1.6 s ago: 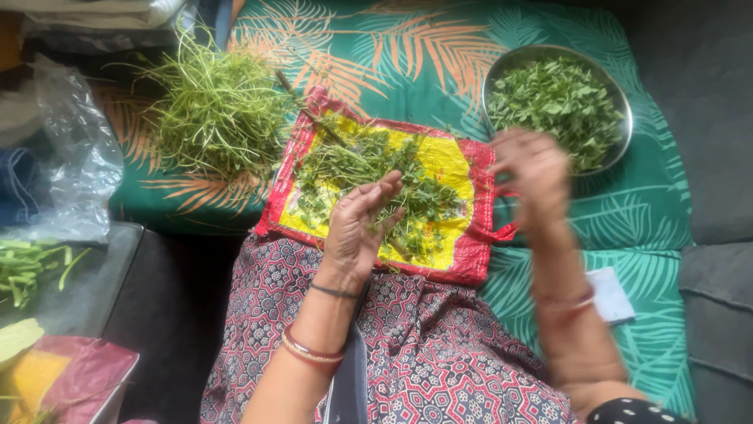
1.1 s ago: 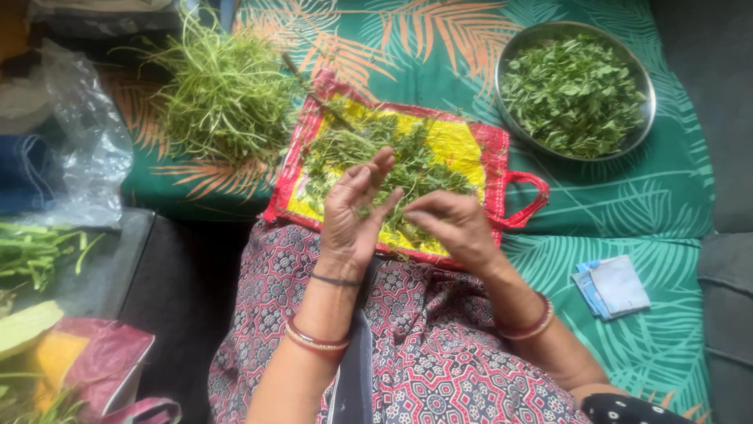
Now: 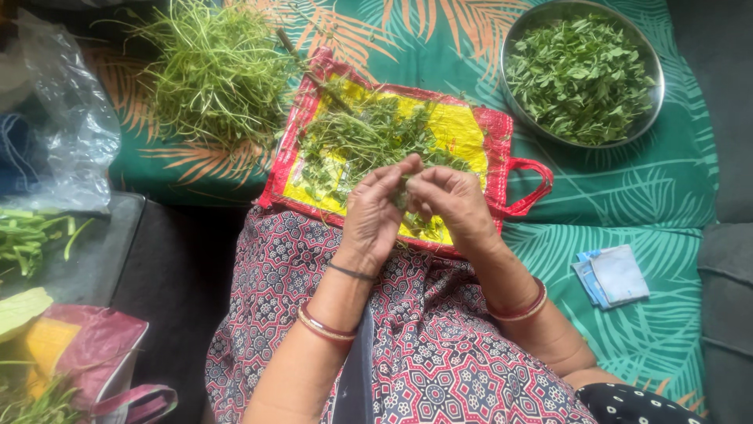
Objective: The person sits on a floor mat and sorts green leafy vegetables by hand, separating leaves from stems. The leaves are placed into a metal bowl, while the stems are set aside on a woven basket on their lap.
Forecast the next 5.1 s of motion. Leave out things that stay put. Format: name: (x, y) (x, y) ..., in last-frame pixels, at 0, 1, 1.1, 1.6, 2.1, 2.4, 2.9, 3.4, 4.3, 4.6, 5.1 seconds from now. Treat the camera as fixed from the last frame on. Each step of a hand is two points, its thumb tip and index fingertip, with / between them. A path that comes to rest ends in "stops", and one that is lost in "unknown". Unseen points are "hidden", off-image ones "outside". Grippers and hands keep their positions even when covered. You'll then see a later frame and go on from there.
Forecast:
small leafy green sprig: (406, 198) (403, 206) (401, 210) (281, 31) hidden hidden hidden hidden hidden hidden hidden
leafy green sprig: hidden hidden hidden hidden hidden hidden hidden (439, 159) (659, 107) (424, 202) (389, 229)
left hand: (393, 171)/(401, 165) (400, 179)/(404, 171) (395, 178)/(400, 165) (316, 163)/(356, 152) (342, 172)/(363, 176) (363, 179)/(386, 177) (358, 180)/(380, 172) (362, 183)/(384, 179) (371, 186)/(393, 173) (383, 187)/(402, 183) (387, 198)/(388, 208)
right hand: (416, 183)/(410, 186) (406, 194)/(402, 183) (399, 193)/(394, 183) (280, 5)/outside (416, 183)/(413, 176) (454, 146)/(451, 139) (481, 144)/(490, 129) (472, 163)/(471, 163) (635, 148)/(634, 153) (437, 182)/(438, 186) (443, 175)/(434, 164)

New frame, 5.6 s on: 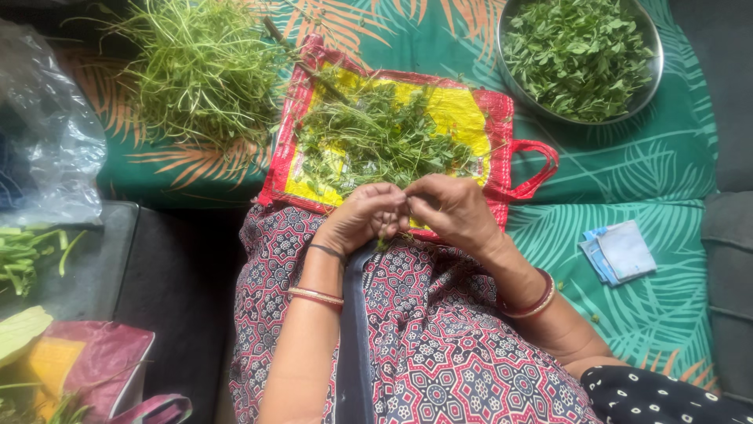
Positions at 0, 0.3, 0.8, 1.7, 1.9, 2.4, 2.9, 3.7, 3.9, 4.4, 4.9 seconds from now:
leafy green sprig: (391, 226) (395, 226) (394, 207) (388, 198) (387, 198) hidden hidden hidden hidden hidden hidden
left hand: (398, 195)/(400, 204) (401, 201)/(399, 204) (383, 181)/(395, 182) (364, 165)/(368, 165) (357, 161)/(361, 164) (337, 152)/(343, 174) (355, 170)/(360, 167) (365, 167)/(381, 163) (369, 167)/(374, 170) (355, 160)/(359, 162) (305, 135)/(313, 152)
right hand: (412, 200)/(408, 195) (426, 189)/(422, 190) (411, 163)/(417, 157) (412, 194)/(414, 210) (416, 198)/(411, 212) (429, 200)/(413, 199) (409, 161)/(416, 164) (392, 176)/(396, 184) (390, 189)/(396, 195) (407, 194)/(406, 200) (586, 31)/outside

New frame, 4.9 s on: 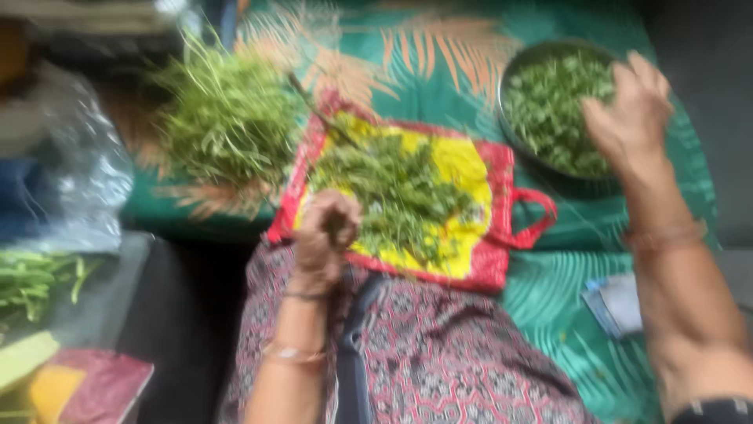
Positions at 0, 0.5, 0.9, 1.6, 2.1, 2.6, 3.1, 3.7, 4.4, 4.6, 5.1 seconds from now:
leafy green sprig: hidden hidden hidden hidden (456, 184) (463, 160) (423, 229) (407, 232) (400, 233) (390, 222) hidden
left hand: (329, 188)/(335, 204) (351, 77)/(298, 17) (403, 218)/(416, 214) (399, 220)/(411, 213) (398, 222)/(412, 213) (402, 230)/(426, 236) (386, 212)/(404, 203) (372, 190)/(383, 191) (368, 195)/(376, 196) (374, 204)/(379, 204) (239, 60)/(220, 92)
right hand: (592, 103)/(615, 72) (523, 193)/(522, 183) (443, 191)/(447, 190) (449, 215)/(439, 206) (463, 176)/(455, 173) (485, 142)/(476, 145) (445, 226)/(436, 224) (446, 249)/(427, 249) (443, 253)/(428, 259) (458, 247)/(442, 253) (543, 210)/(530, 200)

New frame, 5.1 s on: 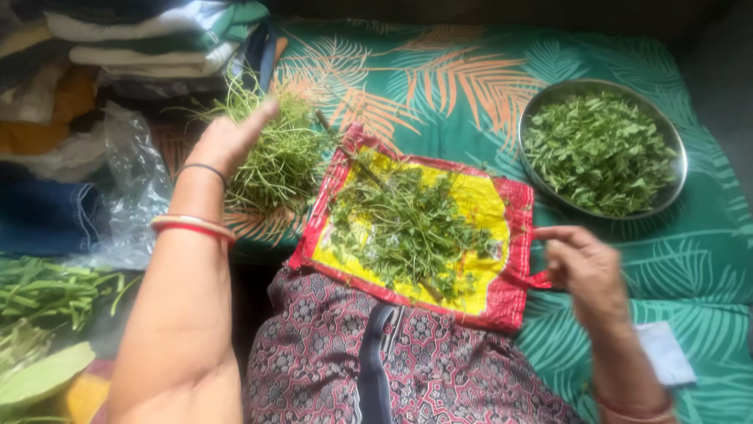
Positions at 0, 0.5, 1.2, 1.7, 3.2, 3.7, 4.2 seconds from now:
long-stemmed green sprigs: hidden hidden hidden (438, 197) (373, 198) (393, 211) (381, 207)
left hand: (271, 102)/(252, 128) (367, 196)/(371, 183) (403, 231)/(407, 224) (419, 238)/(424, 233) (395, 213)/(397, 208) (410, 226)/(413, 219) (394, 218)/(397, 212)
right hand: (554, 243)/(540, 233) (588, 131)/(575, 129) (434, 242)/(444, 234) (473, 193)/(462, 189) (497, 218)/(498, 206) (434, 253)/(434, 249) (456, 254)/(440, 248)

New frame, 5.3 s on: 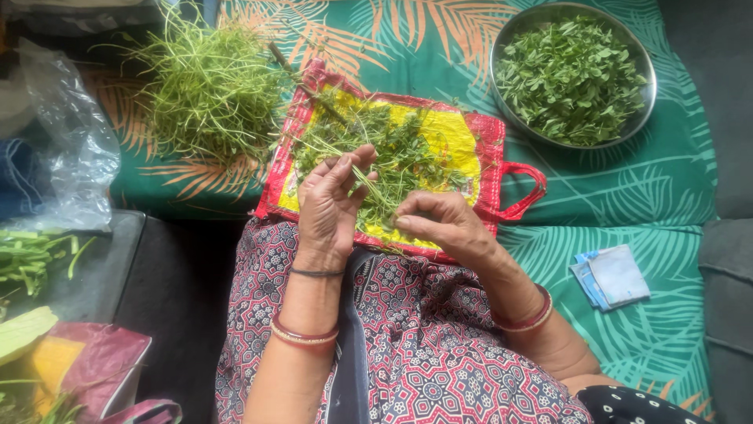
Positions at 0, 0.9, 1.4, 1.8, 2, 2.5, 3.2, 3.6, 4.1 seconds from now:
long-stemmed green sprigs: (351, 168) (321, 179) (348, 187) (349, 186) (312, 186) (358, 193) (379, 186) (373, 197) (341, 217)
left hand: (345, 158)/(350, 158) (309, 163)/(318, 183) (335, 180)/(329, 217) (331, 189)/(322, 227) (300, 183)/(297, 224) (343, 188)/(334, 228) (374, 186)/(389, 205) (360, 194)/(363, 219) (304, 170)/(319, 185)
right hand: (402, 221)/(396, 222) (433, 195)/(414, 188) (429, 180)/(416, 179) (396, 168)/(394, 166) (437, 154)/(435, 156) (396, 186)/(384, 172) (421, 177)/(398, 174) (418, 170)/(404, 166) (385, 217)/(377, 232)

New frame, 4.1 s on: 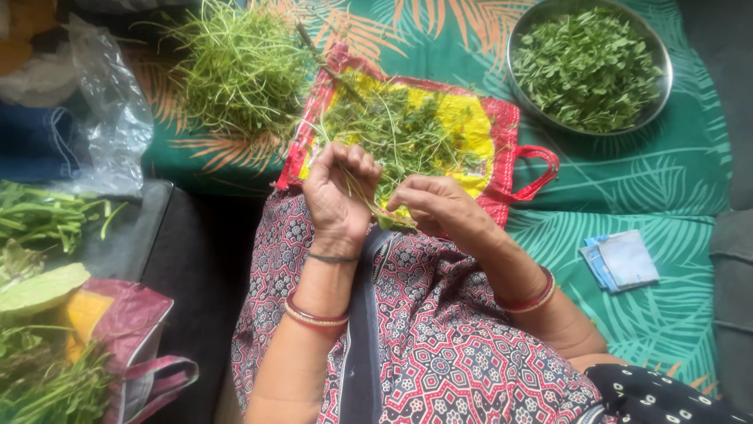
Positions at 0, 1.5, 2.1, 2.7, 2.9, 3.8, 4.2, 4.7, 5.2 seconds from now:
long-stemmed green sprigs: (359, 191) (361, 176) (362, 183) (306, 146) (293, 118) hidden hidden hidden hidden
thin green sprig: hidden hidden hidden hidden hidden hidden hidden (441, 128) (416, 169)
left hand: (326, 143)/(339, 158) (344, 140)/(357, 135) (349, 140)/(357, 133) (311, 129)/(327, 128) (323, 125)/(333, 131) (372, 135)/(382, 135) (350, 152)/(370, 151) (383, 162)/(394, 159) (398, 143)/(402, 138)
right hand: (401, 192)/(393, 207) (423, 189)/(398, 185) (395, 210)/(390, 202) (417, 208)/(418, 214) (483, 158)/(486, 169) (458, 104)/(459, 102) (425, 108)/(423, 109) (458, 120)/(463, 122) (430, 170)/(430, 177)

